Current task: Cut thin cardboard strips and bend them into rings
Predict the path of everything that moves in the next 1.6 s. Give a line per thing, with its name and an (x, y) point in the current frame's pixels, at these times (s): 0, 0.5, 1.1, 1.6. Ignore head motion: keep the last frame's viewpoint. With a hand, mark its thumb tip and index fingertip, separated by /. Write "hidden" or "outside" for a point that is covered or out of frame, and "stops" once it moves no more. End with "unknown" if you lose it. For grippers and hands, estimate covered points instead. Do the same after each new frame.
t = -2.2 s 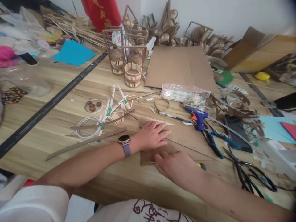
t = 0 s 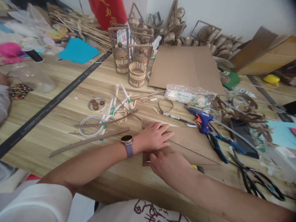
yellow and black utility knife: (177, 166) (177, 167) (184, 166) (174, 161)
cardboard piece with barcode on one side: (173, 152) (173, 152) (173, 152) (167, 149)
left hand: (170, 146)/(172, 133) (169, 146)/(172, 133) (170, 145)/(172, 133) (164, 138)/(165, 126)
right hand: (162, 164)/(158, 164) (163, 165)/(157, 162) (168, 164)/(165, 165) (159, 157)/(154, 157)

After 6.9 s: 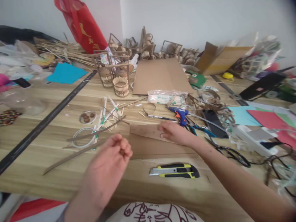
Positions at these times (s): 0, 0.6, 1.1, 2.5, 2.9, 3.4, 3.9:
cardboard piece with barcode on one side: (160, 147) (160, 147) (156, 141) (155, 140) (150, 142) stops
long tapered cardboard offcut: (157, 133) (159, 116) (169, 115) stops
right hand: (162, 134)/(161, 133) (153, 118)/(152, 114) (148, 137)/(147, 127) (194, 128)/(191, 129) (184, 154)/(180, 152) (181, 151)/(182, 155) (186, 171)/(181, 163)

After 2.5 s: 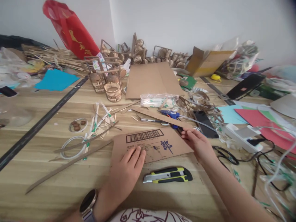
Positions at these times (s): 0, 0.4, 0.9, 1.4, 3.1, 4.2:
yellow and black utility knife: (168, 175) (168, 175) (168, 175) (168, 176) hidden (206, 166)
left hand: (134, 161)/(144, 152) (133, 160)/(142, 154) (137, 157)/(141, 156) (134, 156)/(143, 155) (138, 162)/(144, 154) (154, 160)/(154, 158)
right hand: (185, 130)/(182, 131) (177, 158)/(173, 155) (174, 155)/(175, 159) (179, 175)/(174, 167) unknown

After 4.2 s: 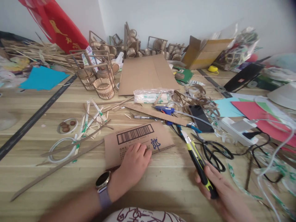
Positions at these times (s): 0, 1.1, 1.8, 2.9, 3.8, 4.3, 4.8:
yellow and black utility knife: (199, 163) (188, 155) (189, 155) (191, 161) (183, 158) (181, 157) (179, 155)
left hand: (147, 158)/(147, 156) (146, 156)/(146, 156) (146, 156)/(146, 156) (141, 152)/(151, 150) (144, 153)/(151, 149) stops
right hand: (202, 165)/(197, 171) (193, 161)/(186, 149) (197, 162)/(189, 150) (195, 166)/(188, 155) (185, 163)/(183, 151) (182, 163)/(181, 151) (180, 161)/(178, 149)

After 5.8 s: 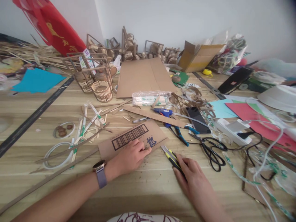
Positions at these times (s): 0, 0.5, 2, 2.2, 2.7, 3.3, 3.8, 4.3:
yellow and black utility knife: (173, 160) (164, 162) (165, 137) (166, 138) (170, 140) stops
cardboard piece with barcode on one side: (132, 146) (131, 145) (138, 146) stops
thin cardboard strip: (136, 157) (135, 156) (138, 167) (135, 163) (134, 142) (145, 127) (128, 129) (125, 130)
left hand: (145, 155)/(151, 150) (144, 152)/(151, 148) (137, 168)/(140, 170) (133, 165)/(137, 167) (137, 136)/(136, 133) (145, 155)/(139, 157) (138, 150)/(138, 145) (139, 153)/(136, 149)
right hand: (174, 165)/(172, 151) (167, 171)/(163, 156) (166, 141)/(164, 132) (166, 140)/(164, 132) (132, 170)/(138, 177) (142, 145)/(143, 153) (143, 157)/(140, 157) (142, 158)/(139, 158)

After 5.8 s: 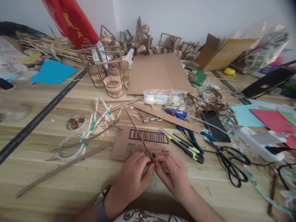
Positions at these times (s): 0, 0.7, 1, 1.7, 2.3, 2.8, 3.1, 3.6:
thin cardboard strip: (140, 135) (148, 128) (153, 131) (153, 134) (155, 133) (156, 134) (155, 133) (158, 130)
right hand: (157, 161)/(155, 164) (154, 167)/(150, 166) (152, 167)/(148, 164) (156, 163)/(153, 166) (154, 164)/(151, 166) (156, 162)/(154, 167) (157, 163)/(154, 167) (153, 164)/(149, 163)

